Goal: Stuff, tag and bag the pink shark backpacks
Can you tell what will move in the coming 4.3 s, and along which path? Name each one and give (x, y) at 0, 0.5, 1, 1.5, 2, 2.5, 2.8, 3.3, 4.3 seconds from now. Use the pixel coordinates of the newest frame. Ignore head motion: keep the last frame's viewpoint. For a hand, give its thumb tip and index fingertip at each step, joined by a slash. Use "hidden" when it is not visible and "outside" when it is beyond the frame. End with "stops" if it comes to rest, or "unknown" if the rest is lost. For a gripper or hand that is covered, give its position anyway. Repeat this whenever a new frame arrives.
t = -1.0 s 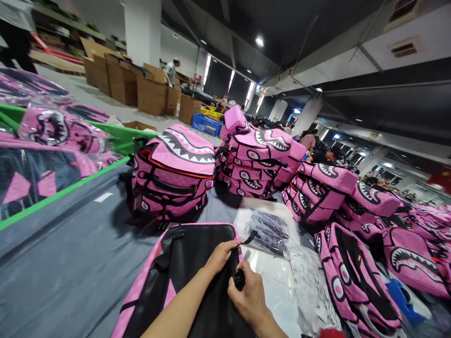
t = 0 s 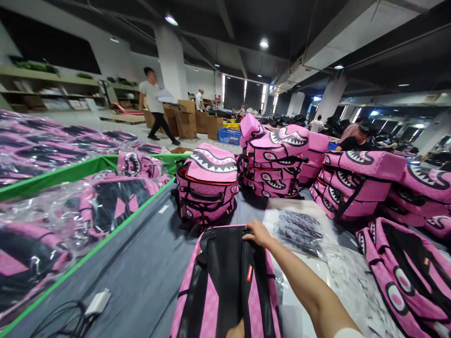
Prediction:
pink shark backpack: (227, 293) (228, 277) (226, 304) (227, 293) (226, 287) (228, 280) (226, 283) (226, 294) (225, 300)
left hand: (244, 310)/(245, 298) (220, 231)/(214, 226) (213, 262)/(215, 249) (222, 245)/(221, 245) (236, 268)/(230, 252) (235, 264)/(229, 248) (237, 268)/(228, 253) unknown
right hand: (243, 238)/(246, 231) (243, 243)/(244, 227) (241, 257)/(241, 243) (239, 250)/(241, 244) (241, 240)/(242, 235) (250, 238)/(247, 229) (211, 241)/(210, 235) (212, 318)/(208, 309) outside

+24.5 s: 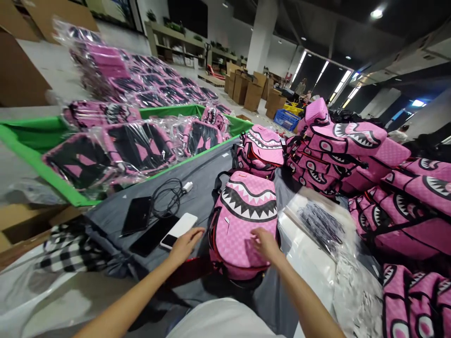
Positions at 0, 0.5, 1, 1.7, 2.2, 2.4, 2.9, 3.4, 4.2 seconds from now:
pink shark backpack: (245, 225) (246, 223) (248, 232) (253, 230) (257, 238) (255, 238) (254, 235) (278, 252) (265, 244)
left hand: (204, 234)/(209, 234) (218, 223)/(220, 213) unknown
right hand: (255, 240)/(251, 236) (218, 251)/(217, 253) (224, 215)/(224, 218) (259, 291)/(257, 283) (291, 260)/(288, 266) (293, 236)/(290, 243) (265, 307)/(266, 301) (325, 230)/(317, 233) (315, 202)/(313, 195)

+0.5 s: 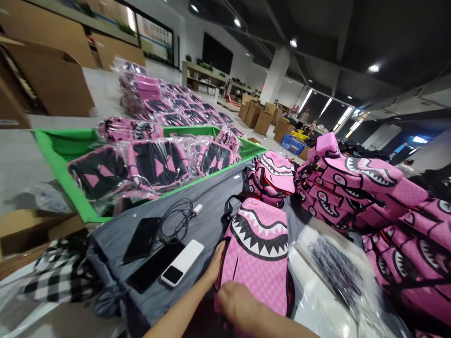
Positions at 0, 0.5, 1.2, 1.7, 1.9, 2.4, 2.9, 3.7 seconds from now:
pink shark backpack: (255, 258) (258, 270) (263, 269) (268, 280) (265, 280) (264, 276) (306, 314) (288, 298)
right hand: (223, 293)/(221, 295) (234, 247)/(232, 250) outside (307, 316)/(303, 324) (307, 281)/(303, 289) outside (360, 290)/(348, 291) (341, 249)/(338, 240)

